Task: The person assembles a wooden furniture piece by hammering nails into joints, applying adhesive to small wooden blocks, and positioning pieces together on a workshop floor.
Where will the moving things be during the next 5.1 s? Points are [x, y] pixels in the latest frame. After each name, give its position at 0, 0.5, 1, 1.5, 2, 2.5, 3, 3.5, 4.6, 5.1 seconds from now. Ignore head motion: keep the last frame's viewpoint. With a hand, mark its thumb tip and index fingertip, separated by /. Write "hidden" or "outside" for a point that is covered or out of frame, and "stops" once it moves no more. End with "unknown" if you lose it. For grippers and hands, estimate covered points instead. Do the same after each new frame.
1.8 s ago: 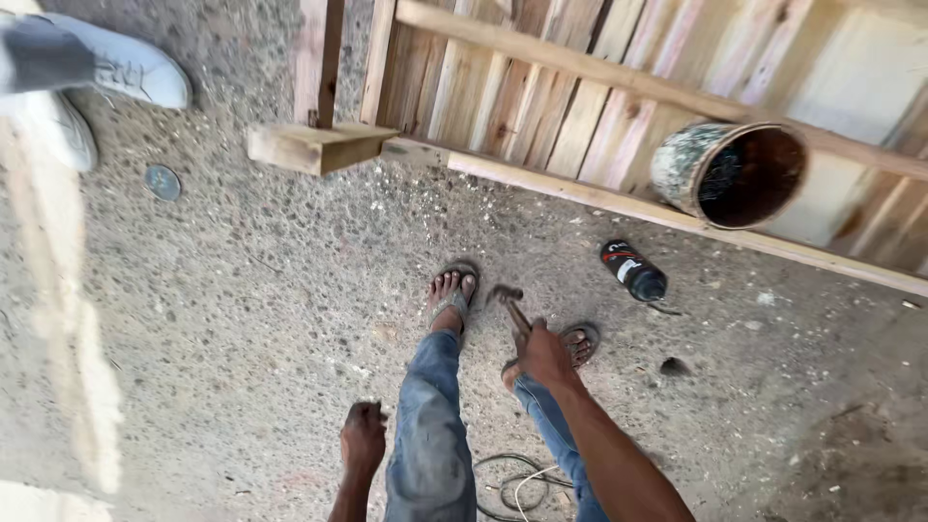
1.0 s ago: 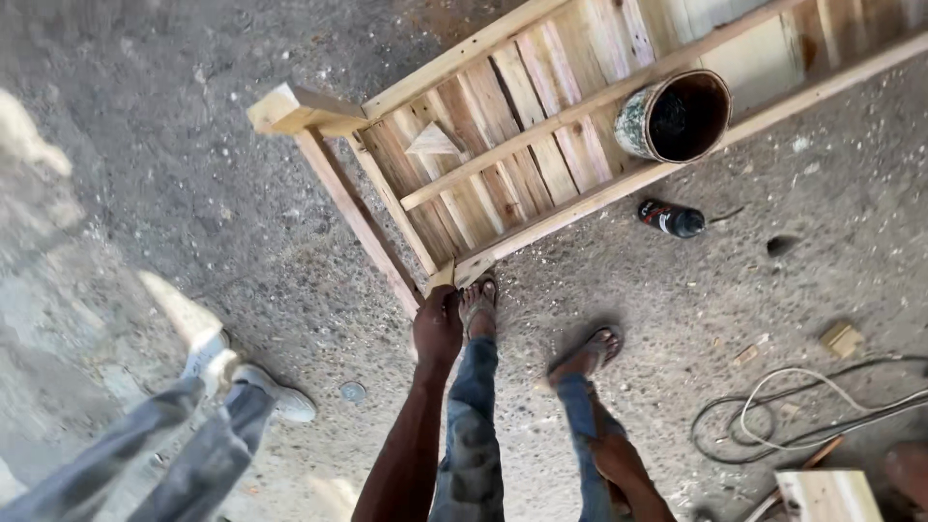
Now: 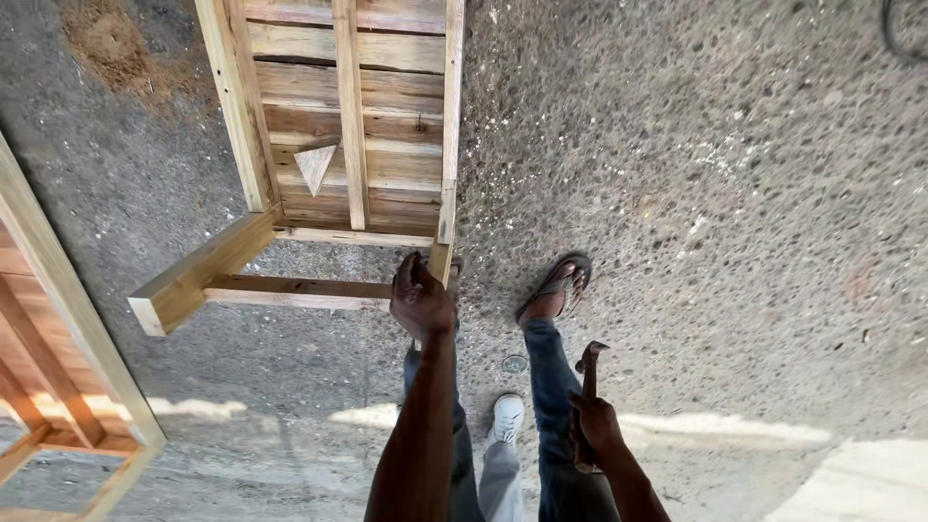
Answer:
claw hammer: [589, 389] [514, 327] [521, 297] [489, 257] [470, 231] [472, 236] [467, 234] [499, 269] [474, 300] [465, 297]
left hand: [416, 262]/[416, 255] [426, 254]/[422, 247] [433, 234]/[438, 231] [438, 231]/[443, 228] [440, 228]/[443, 225] [441, 232]/[442, 230] [443, 230]/[445, 229] [434, 225]/[430, 219] [439, 262]/[425, 258] [451, 250]/[429, 245]
right hand: [568, 390]/[577, 407] [503, 334]/[497, 345] [511, 308]/[510, 323] [482, 271]/[483, 291] [469, 242]/[470, 264] [475, 251]/[477, 266] [467, 254]/[478, 266] [493, 275]/[483, 287] [452, 303]/[456, 314] [438, 300]/[443, 311]

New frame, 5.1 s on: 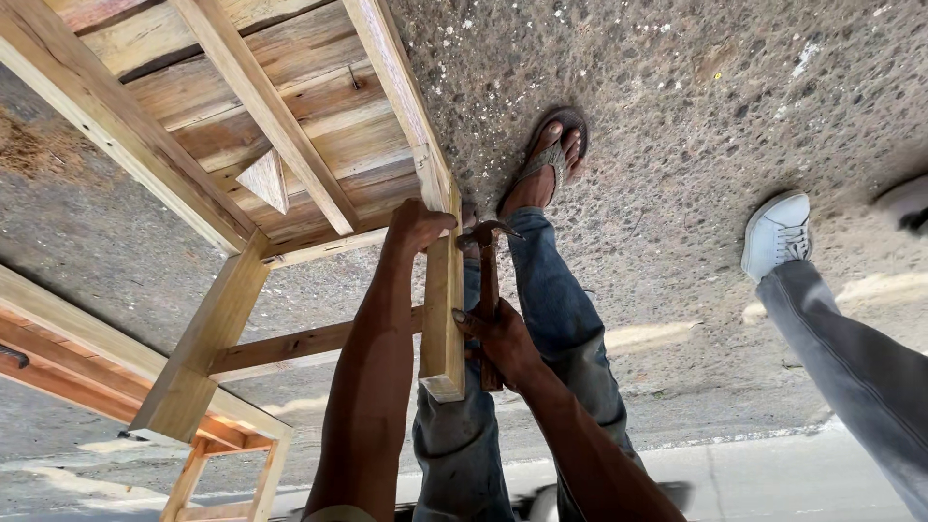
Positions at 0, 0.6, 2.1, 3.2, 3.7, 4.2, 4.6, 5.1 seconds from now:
claw hammer: [489, 290] [492, 271] [484, 242] [505, 235] [323, 140] [343, 184] [391, 174] [384, 181]
left hand: [456, 224]/[429, 222] [456, 221]/[440, 222] [449, 198]/[432, 208] [451, 199]/[442, 192] [451, 220]/[421, 201] [435, 239]/[428, 232] [426, 233]/[419, 220] [445, 232]/[426, 222]
right hand: [455, 311]/[468, 312] [442, 299]/[465, 302] [477, 267]/[488, 291] [491, 239]/[493, 259] [344, 148]/[343, 125] [360, 190]/[377, 179] [418, 174]/[433, 170] [398, 170]/[417, 169]

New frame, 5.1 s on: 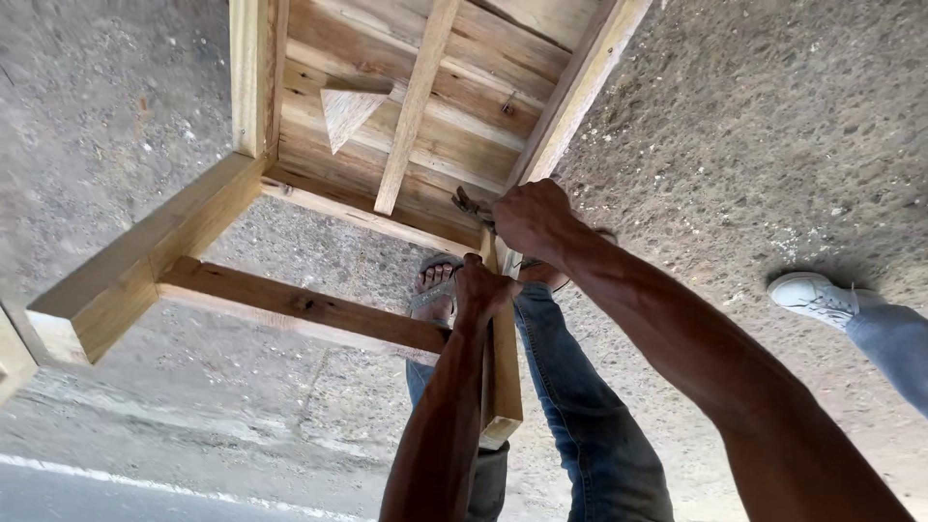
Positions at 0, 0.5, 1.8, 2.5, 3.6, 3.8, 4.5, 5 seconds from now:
claw hammer: [486, 216] [633, 264] [543, 298] [548, 303] [531, 334] [561, 335] [576, 296] [606, 303]
left hand: [509, 288]/[479, 265] [531, 231]/[502, 244] [515, 247]/[496, 237] [507, 245]/[480, 226] [515, 248]/[487, 232] [498, 248]/[474, 236] [519, 239]/[500, 241] [524, 242]/[499, 237]
right hand: [510, 218]/[520, 226] [626, 288]/[631, 263] [538, 310]/[541, 296] [543, 311]/[549, 300] [526, 354]/[534, 337] [551, 356]/[565, 332] [569, 340]/[587, 304] [591, 349]/[609, 323]

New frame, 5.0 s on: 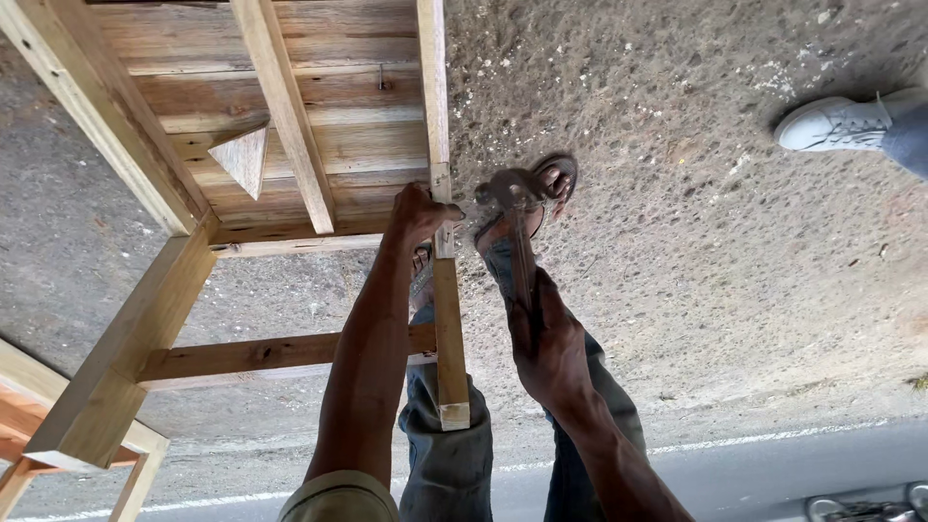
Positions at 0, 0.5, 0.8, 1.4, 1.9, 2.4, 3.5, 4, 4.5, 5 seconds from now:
claw hammer: [522, 254] [490, 251] [485, 264] [471, 274] [495, 242] [469, 273] [554, 252] [556, 255] [535, 260] [477, 258]
metal nail: [381, 77] [381, 77] [381, 77] [381, 77] [381, 77] [381, 77] hidden [395, 221] [426, 236] [437, 239]
left hand: [459, 207]/[431, 213] [437, 209]/[432, 217] [448, 202]/[428, 187] [441, 210]/[437, 213] [447, 205]/[432, 214] [451, 207]/[430, 215] [376, 84]/[382, 85] [397, 214]/[398, 210] [429, 236]/[431, 228] [434, 237]/[436, 233]
right hand: [519, 308]/[535, 272] [489, 307]/[496, 271] [481, 305]/[496, 276] [477, 306]/[493, 279] [488, 308]/[496, 282] [484, 322]/[490, 286] [541, 291]/[542, 291] [540, 292]/[545, 302] [529, 303]/[541, 282] [489, 307]/[492, 269]

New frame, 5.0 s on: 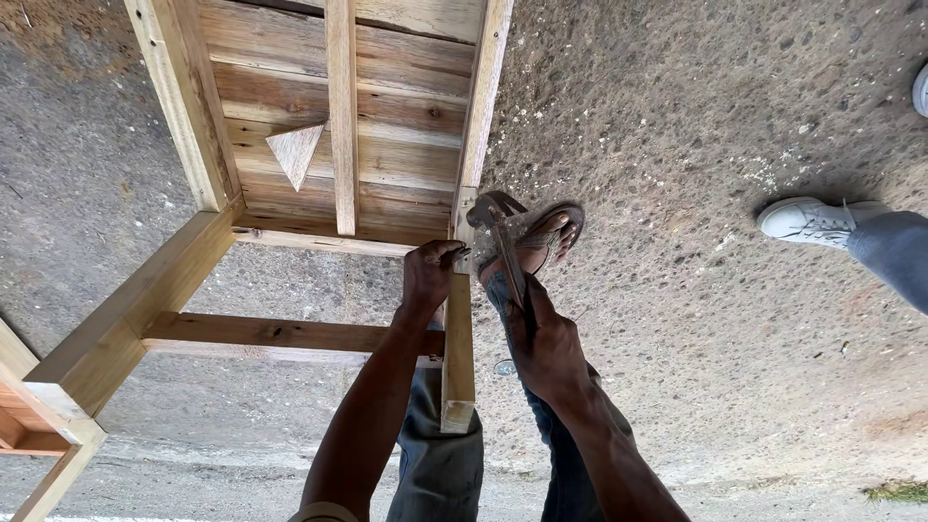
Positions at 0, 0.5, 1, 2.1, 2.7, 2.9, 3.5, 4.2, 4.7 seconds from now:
claw hammer: [510, 264] [503, 272] [500, 259] [520, 263] [471, 326] [376, 370] [357, 329] [336, 286] [368, 180]
triangular wooden block: [296, 151] [296, 151] [296, 151] [296, 151] [296, 151] [296, 151] [296, 151] [289, 132] [292, 122]
left hand: [459, 250]/[461, 246] [461, 253]/[463, 251] [480, 269]/[453, 281] [488, 298]/[462, 285] [467, 320]/[470, 301] [356, 388]/[358, 401] outside/[158, 515] [286, 185]/[278, 168] [275, 152]/[274, 118]
right hand: [515, 310]/[522, 277] [512, 312]/[522, 281] [502, 305]/[509, 279] [515, 314]/[529, 293] [482, 398]/[496, 382] [433, 424]/[476, 366] unknown

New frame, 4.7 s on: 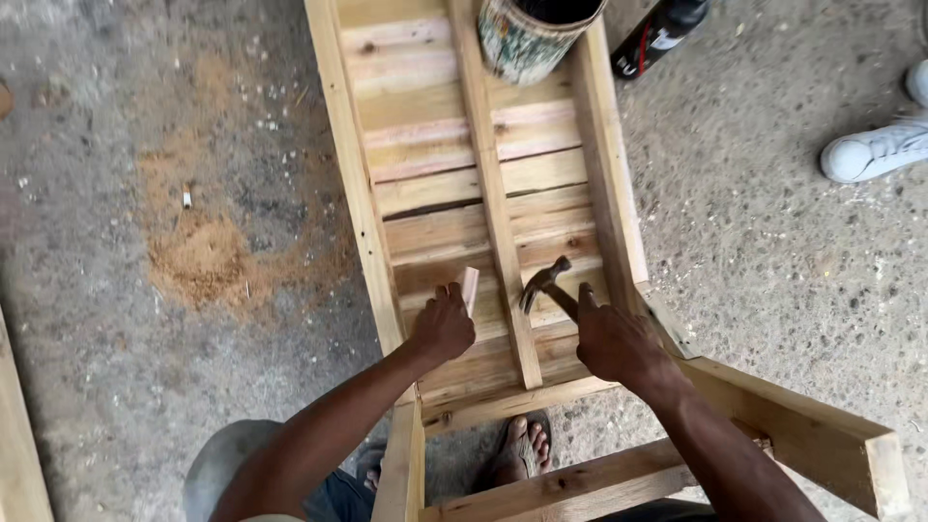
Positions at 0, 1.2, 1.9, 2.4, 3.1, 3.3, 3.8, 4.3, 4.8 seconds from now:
claw hammer: [566, 302] [578, 300] [581, 327] stops
triangular wooden block: [467, 291] [411, 236] [426, 243] [429, 250] [434, 248] [434, 244] [434, 240] [490, 263] [536, 303]
black glue bottle: [658, 35] [658, 35] [658, 35] [658, 35] [658, 35] [673, 42] [735, 77] [841, 177] [748, 301]
left hand: [466, 317]/[457, 290] [400, 255]/[415, 240] [424, 259]/[409, 232] [427, 269]/[413, 245] [430, 270]/[417, 243] [432, 267]/[418, 242] [430, 261]/[418, 236] [462, 281]/[477, 253] [499, 322]/[523, 287]
right hand: [579, 336]/[585, 283] [596, 334]/[594, 292] [622, 126]/[641, 134] [719, 0]/outside [709, 68]/[661, 114] [696, 51]/[655, 80] [767, 80]/[735, 65] [823, 226]/[842, 151] [682, 347]/[824, 273]

